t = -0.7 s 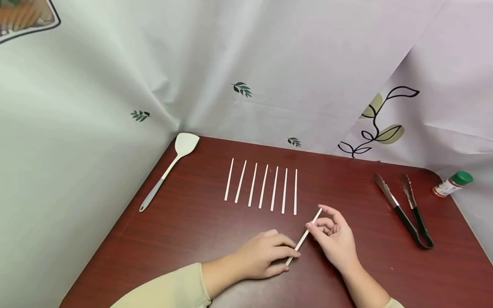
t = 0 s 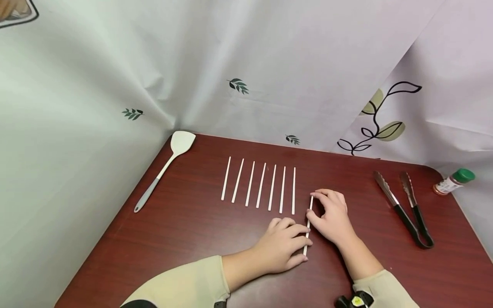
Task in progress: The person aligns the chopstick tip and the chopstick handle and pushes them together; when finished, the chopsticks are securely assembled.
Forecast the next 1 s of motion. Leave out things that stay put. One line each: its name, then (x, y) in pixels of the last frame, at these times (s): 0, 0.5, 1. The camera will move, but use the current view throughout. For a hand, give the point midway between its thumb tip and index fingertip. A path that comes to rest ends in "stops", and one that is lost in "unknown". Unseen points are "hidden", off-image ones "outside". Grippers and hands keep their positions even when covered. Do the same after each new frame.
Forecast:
white chopstick: (308, 226) (309, 214) (307, 200)
left hand: (308, 255) (311, 240) (308, 222)
right hand: (309, 205) (307, 195) (307, 183)

